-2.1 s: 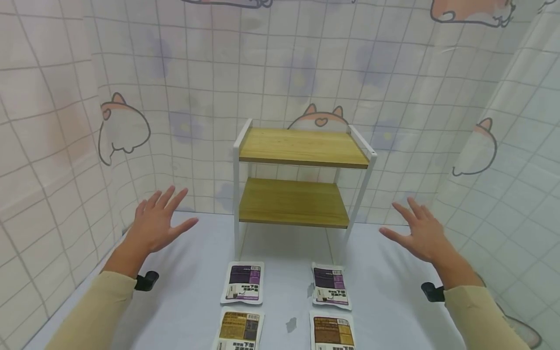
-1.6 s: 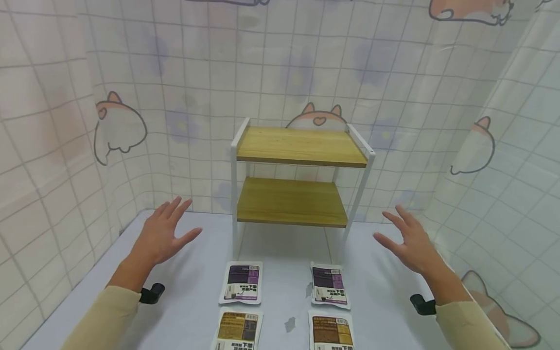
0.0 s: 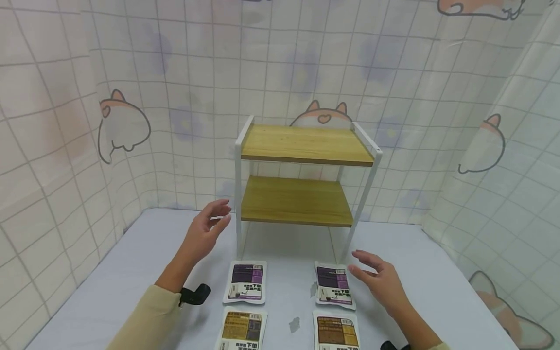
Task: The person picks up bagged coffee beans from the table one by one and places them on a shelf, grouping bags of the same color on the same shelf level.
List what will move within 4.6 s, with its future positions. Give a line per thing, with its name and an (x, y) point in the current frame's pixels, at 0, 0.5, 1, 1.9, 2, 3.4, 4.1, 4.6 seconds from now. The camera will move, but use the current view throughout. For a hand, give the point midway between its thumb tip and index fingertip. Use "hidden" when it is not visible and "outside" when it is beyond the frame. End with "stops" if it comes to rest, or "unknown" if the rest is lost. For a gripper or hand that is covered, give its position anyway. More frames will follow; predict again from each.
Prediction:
left hand: (232, 208) (239, 196) (241, 193) (243, 194) stops
right hand: (347, 255) (342, 266) (336, 271) (334, 276) (334, 277) (333, 282) stops

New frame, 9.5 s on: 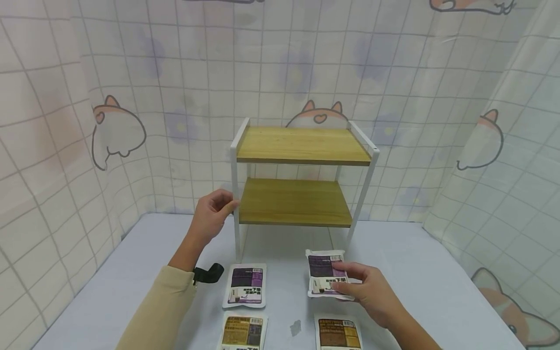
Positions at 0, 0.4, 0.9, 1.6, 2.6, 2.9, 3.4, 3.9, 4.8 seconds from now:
purple and white coffee bag: (328, 274) (328, 268) (330, 259) (333, 245) (335, 223) (336, 218) (337, 210) (340, 200) (345, 179)
right hand: (329, 271) (329, 265) (333, 258) (334, 243) (338, 224) (338, 219) (339, 211) (342, 200) (347, 179)

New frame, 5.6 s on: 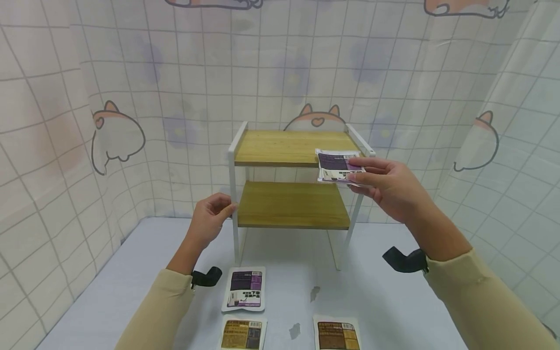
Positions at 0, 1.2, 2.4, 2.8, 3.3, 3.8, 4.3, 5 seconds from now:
purple and white coffee bag: (339, 167) (338, 159) (336, 155) (336, 152) (335, 151) (334, 149) stops
right hand: (342, 166) (343, 155) (340, 162) (339, 159) (337, 159) stops

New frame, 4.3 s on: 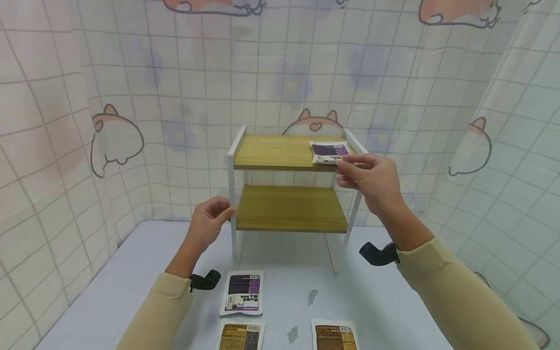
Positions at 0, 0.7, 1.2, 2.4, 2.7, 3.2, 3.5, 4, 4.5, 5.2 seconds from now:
right hand: (336, 161) (334, 160) (337, 159) (310, 217) (307, 233) (287, 261) (276, 271) (265, 278) (257, 278) (252, 280)

